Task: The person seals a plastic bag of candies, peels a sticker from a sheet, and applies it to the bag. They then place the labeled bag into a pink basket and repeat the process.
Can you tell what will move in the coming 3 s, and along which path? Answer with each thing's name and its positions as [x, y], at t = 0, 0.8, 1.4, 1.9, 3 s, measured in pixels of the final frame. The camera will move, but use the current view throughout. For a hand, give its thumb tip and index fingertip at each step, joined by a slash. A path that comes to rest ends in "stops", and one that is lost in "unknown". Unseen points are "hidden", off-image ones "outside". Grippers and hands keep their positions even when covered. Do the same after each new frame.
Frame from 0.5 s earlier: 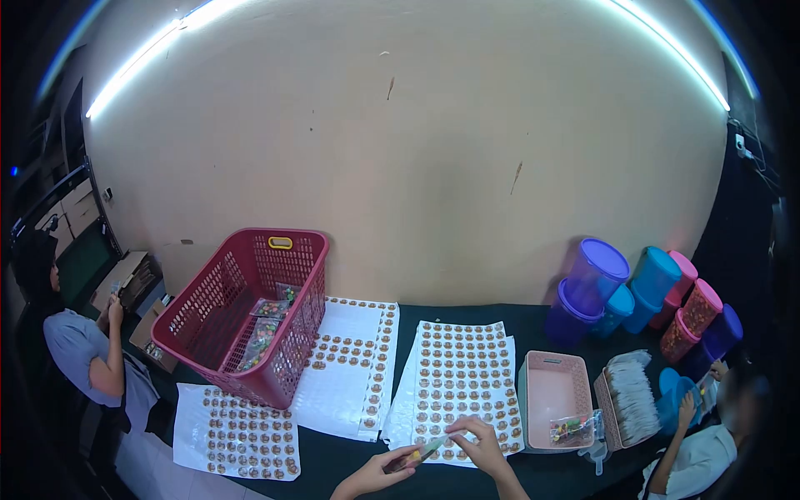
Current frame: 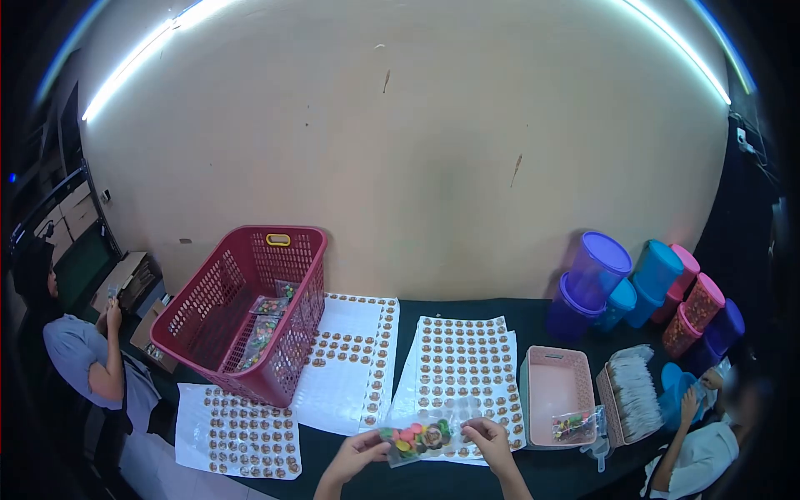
clear plastic bag of colorful candies: [576, 425] [576, 425] [582, 419] [565, 419] [385, 418]
left hand: [387, 446]/[392, 434] [294, 391]/[276, 374] [420, 444]/[422, 437] [420, 447]/[423, 441] [374, 426]/[371, 415]
right hand: [467, 430]/[463, 429] [518, 410]/[519, 407] [534, 429]/[553, 408] [540, 426]/[566, 412] [437, 460]/[443, 449]

